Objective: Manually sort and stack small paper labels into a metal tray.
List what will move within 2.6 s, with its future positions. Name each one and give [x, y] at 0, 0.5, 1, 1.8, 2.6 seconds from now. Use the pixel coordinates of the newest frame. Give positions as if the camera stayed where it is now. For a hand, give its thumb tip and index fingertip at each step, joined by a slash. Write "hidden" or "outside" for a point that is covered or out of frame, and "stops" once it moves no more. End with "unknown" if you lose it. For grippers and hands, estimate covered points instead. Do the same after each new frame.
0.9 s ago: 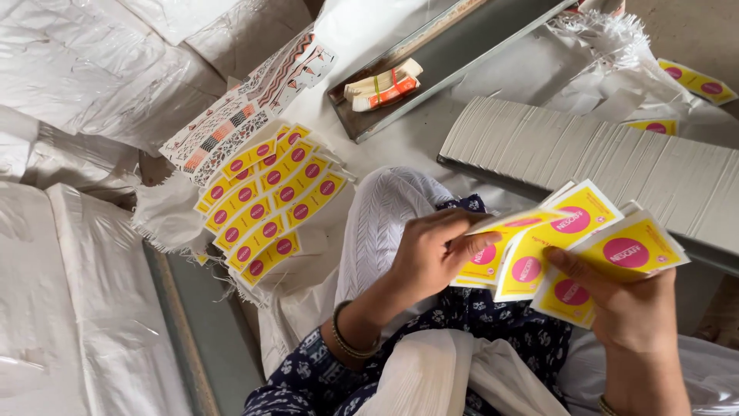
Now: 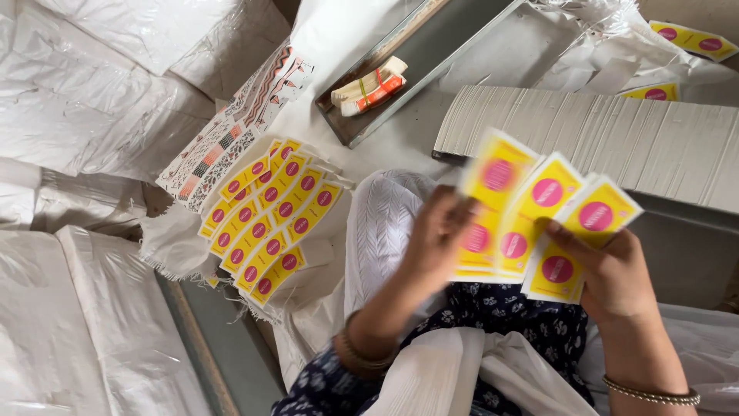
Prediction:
bunch of yellow and pink paper labels: [537, 222] [569, 218] [522, 236] [491, 211] [480, 216]
left hand: [475, 209]/[464, 210] [533, 228]/[520, 212] [481, 220]/[481, 228] [467, 230]/[467, 219] [467, 227]/[459, 212]
right hand: [555, 228]/[555, 209] [554, 210]/[566, 208] [562, 221]/[547, 218] [517, 225]/[511, 205] [475, 246]/[476, 223]

